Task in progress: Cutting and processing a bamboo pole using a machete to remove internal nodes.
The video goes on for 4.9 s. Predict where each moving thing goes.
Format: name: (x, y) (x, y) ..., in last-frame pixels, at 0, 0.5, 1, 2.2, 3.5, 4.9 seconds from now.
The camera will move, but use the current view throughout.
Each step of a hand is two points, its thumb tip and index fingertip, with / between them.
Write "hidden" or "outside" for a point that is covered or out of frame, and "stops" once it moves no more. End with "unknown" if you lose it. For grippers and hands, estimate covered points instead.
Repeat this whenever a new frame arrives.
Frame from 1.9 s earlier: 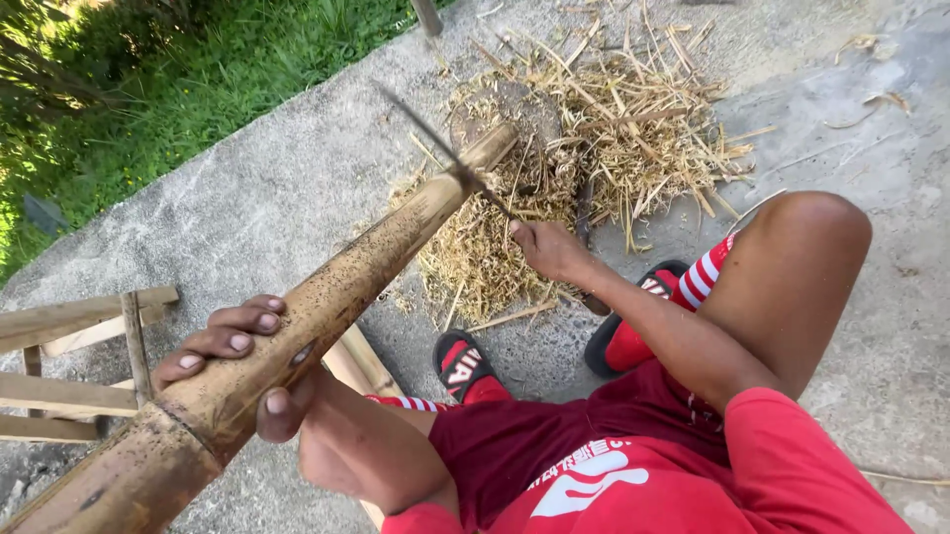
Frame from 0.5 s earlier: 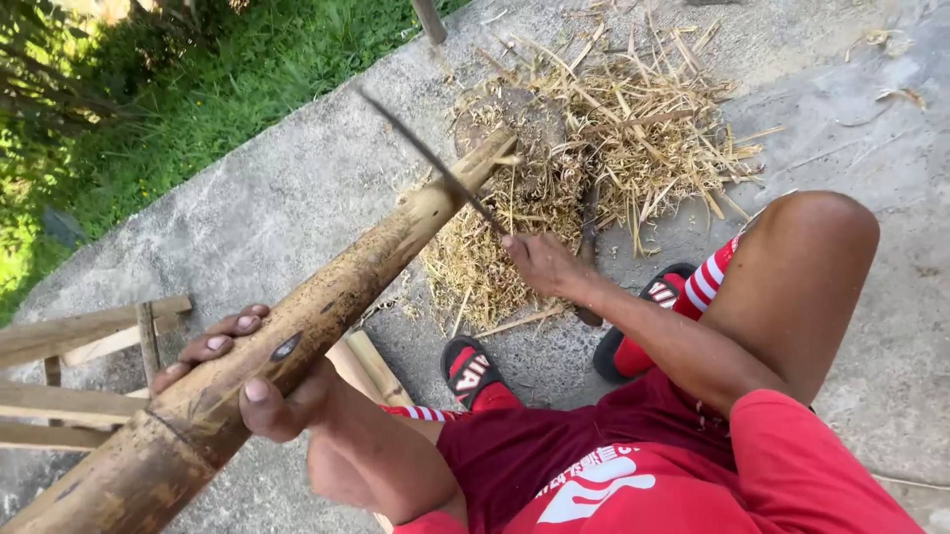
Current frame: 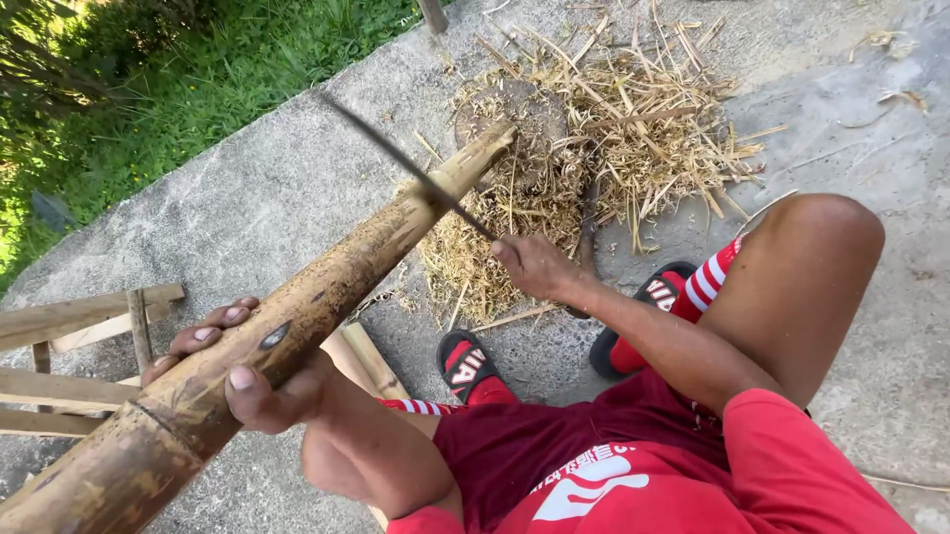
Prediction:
mottled bamboo pole: (312, 304) (316, 300) (312, 301) (264, 343) (321, 222) (410, 201)
machete: (442, 197) (458, 185) (454, 180) (563, 170) (538, 190) (396, 201)
left hand: (231, 372)/(145, 367) (226, 368)/(140, 364) (216, 369)/(137, 368) (108, 460)/(61, 453) (270, 237)/(213, 256) (444, 278)/(358, 249)
right hand: (500, 240)/(517, 264) (501, 241)/(516, 262) (506, 233)/(525, 259) (565, 202)/(562, 218) (544, 235)/(536, 219) (489, 274)/(484, 250)

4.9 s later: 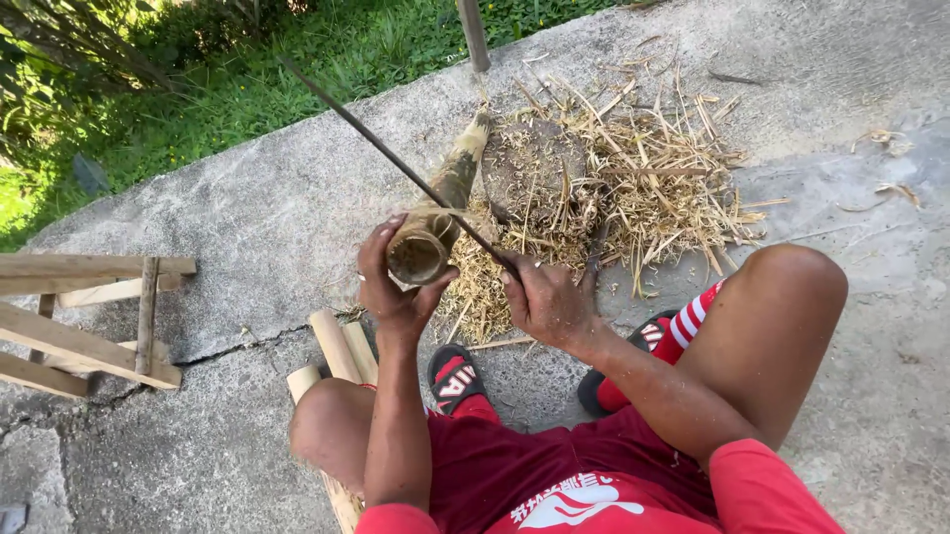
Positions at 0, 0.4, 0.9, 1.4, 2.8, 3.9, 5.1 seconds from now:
mottled bamboo pole: (447, 193) (452, 194) (447, 188) (444, 181) (444, 155) (440, 153) (455, 152)
machete: (430, 194) (446, 182) (450, 196) (474, 208) (523, 178) (463, 164) (473, 163)
left hand: (464, 271)/(391, 228) (475, 266)/(405, 220) (466, 256)/(396, 220) (465, 251)/(394, 216) (454, 206)/(398, 180) (461, 210)/(399, 180) (473, 211)/(427, 175)
right hand: (505, 277)/(504, 255) (518, 280)/(514, 264) (517, 283)/(515, 270) (523, 282)/(517, 271) (549, 240)/(541, 237) (511, 232)/(508, 230) (510, 223)/(513, 226)

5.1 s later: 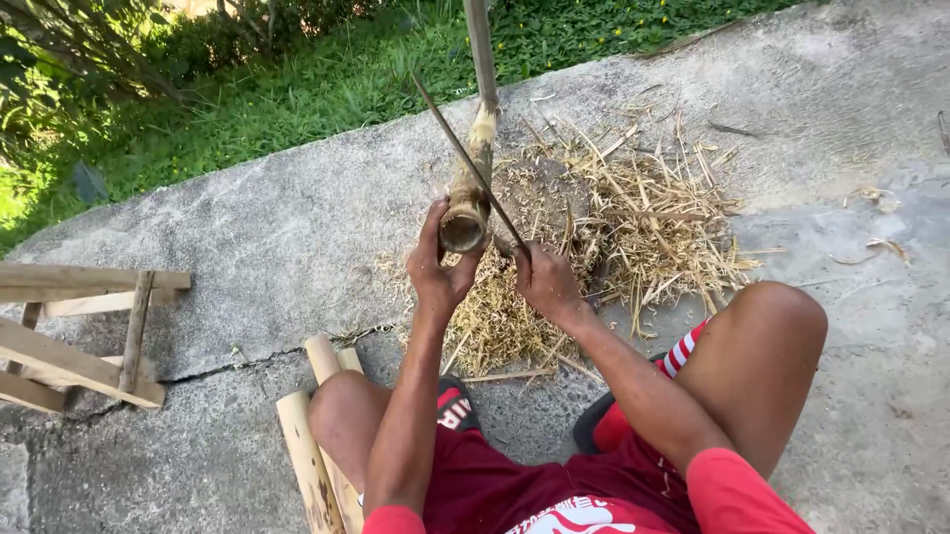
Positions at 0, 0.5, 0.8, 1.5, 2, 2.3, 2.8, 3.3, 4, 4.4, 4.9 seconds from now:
machete: (487, 193) (491, 180) (485, 197) (493, 212) (502, 212) (480, 194) (523, 192) (464, 210) (485, 204) (485, 203) (491, 228)
left hand: (484, 237)/(444, 200) (487, 238)/(446, 198) (481, 240)/(442, 201) (478, 238)/(433, 199) (476, 242)/(434, 204) (475, 244)/(434, 205) (464, 238)/(419, 204) (463, 239)/(409, 211) (477, 230)/(426, 199) (478, 238)/(425, 204) (472, 234)/(419, 202)
right hand: (518, 251)/(521, 255) (526, 256)/(525, 259) (517, 250)/(517, 255) (520, 260)/(518, 260) (519, 265)/(518, 268) (510, 264)/(510, 267) (534, 254)/(533, 268) (508, 269)/(502, 262) (519, 261)/(516, 256) stops

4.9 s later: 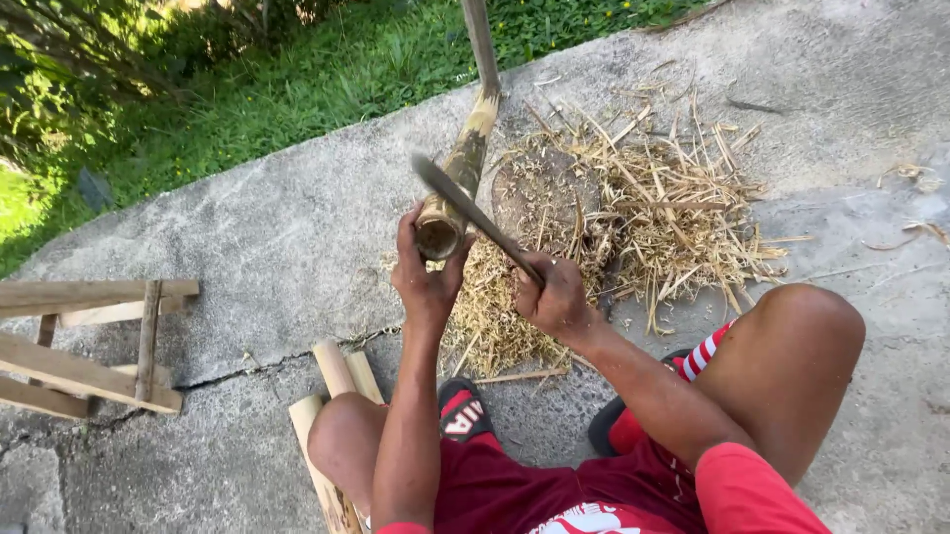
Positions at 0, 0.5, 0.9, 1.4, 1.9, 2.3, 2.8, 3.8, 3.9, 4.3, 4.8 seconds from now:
machete: (488, 230) (477, 207) (475, 195) (467, 193) (476, 195) (476, 191) (471, 199) (474, 185) (483, 190) (476, 175) (509, 199)
right hand: (517, 269)/(514, 258) (519, 263)/(517, 255) (515, 267)/(513, 265) (516, 257)/(516, 253) (512, 259)/(511, 257) (509, 257)/(513, 255) (511, 241)/(516, 245) (510, 253)/(515, 269) (518, 269)/(517, 278) (515, 258)/(525, 268) (534, 253)/(535, 260)

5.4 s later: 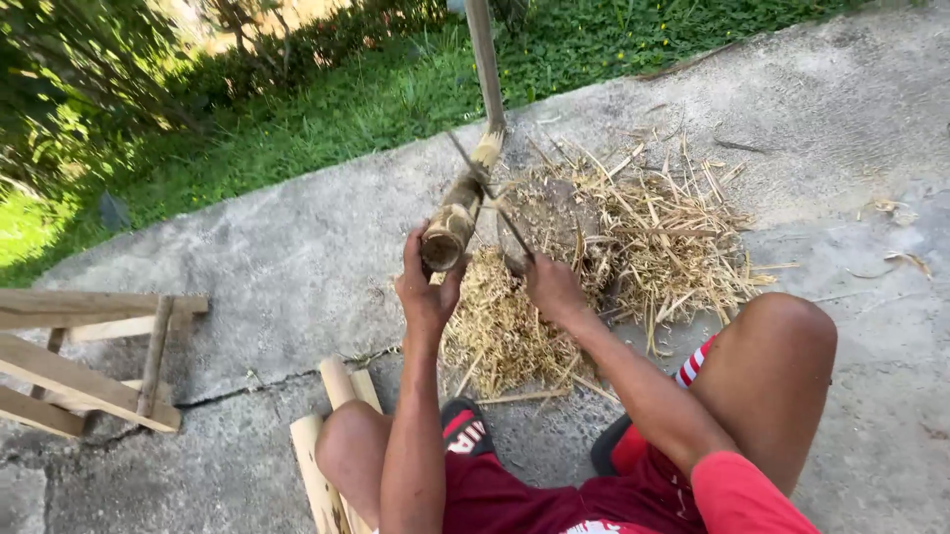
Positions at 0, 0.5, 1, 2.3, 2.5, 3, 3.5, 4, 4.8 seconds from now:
mottled bamboo pole: (460, 205) (454, 199) (460, 198) (462, 203) (459, 200) (461, 217) (418, 220) (438, 225) (501, 293)
machete: (505, 217) (514, 225) (477, 232) (531, 230) (547, 232) (544, 240) (553, 255) (552, 257) (541, 258)
left hand: (467, 253)/(419, 217) (460, 254)/(415, 219) (466, 258)/(422, 223) (460, 254)/(413, 226) (454, 252)/(405, 227) (462, 276)/(418, 239) (371, 274)/(314, 239) (417, 276)/(371, 240) (509, 271)/(511, 271)
right hand: (526, 261)/(529, 267) (528, 260)/(532, 267) (511, 277)/(511, 275) (551, 273)/(551, 280) (552, 272)/(553, 271) (550, 272)/(550, 266) (546, 276)/(546, 284) (539, 274)/(542, 281) (535, 301)/(541, 287)

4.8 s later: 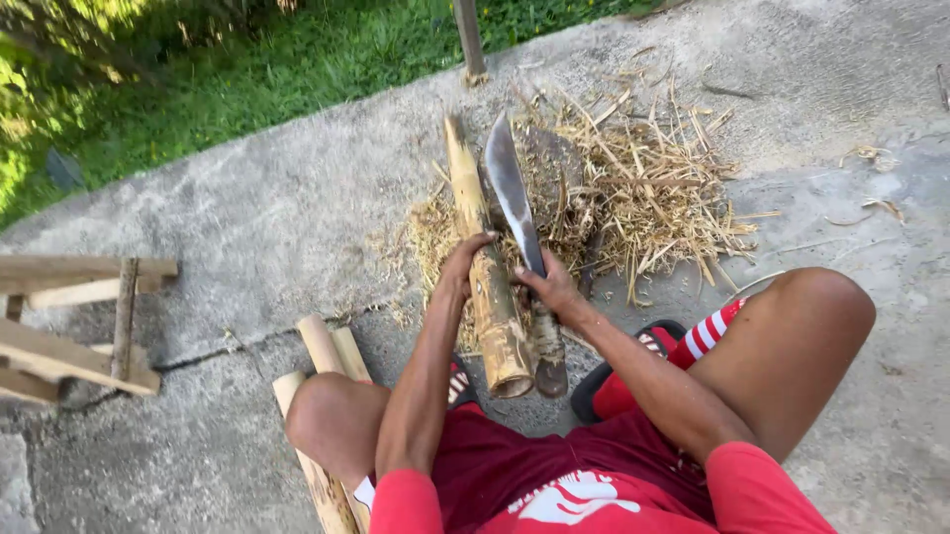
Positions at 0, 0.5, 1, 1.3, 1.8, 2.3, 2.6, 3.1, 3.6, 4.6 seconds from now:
mottled bamboo pole: (481, 260) (491, 169) (431, 136) (330, 176) (330, 228) (322, 232) (318, 235) stops
machete: (521, 223) (563, 157) (590, 166) (568, 186) (511, 211) (499, 198) (512, 205) (492, 211) (501, 208) (538, 217)
left hand: (489, 237)/(491, 237) (508, 287)/(497, 237) (495, 228)/(454, 194) (471, 206)/(442, 185) (408, 200)/(360, 186) (409, 210)/(362, 198) (412, 207)/(366, 193) (412, 207)/(366, 193) (414, 206)/(368, 194) (406, 210)/(362, 197)
right hand: (516, 267)/(522, 252) (538, 230)/(548, 186) (567, 226)/(572, 204) (562, 230)/(564, 212) (536, 263)/(538, 236) (540, 252)/(535, 242) (542, 252)/(544, 250) (537, 251)/(535, 241) (544, 258)/(540, 245) (561, 254)/(561, 258)

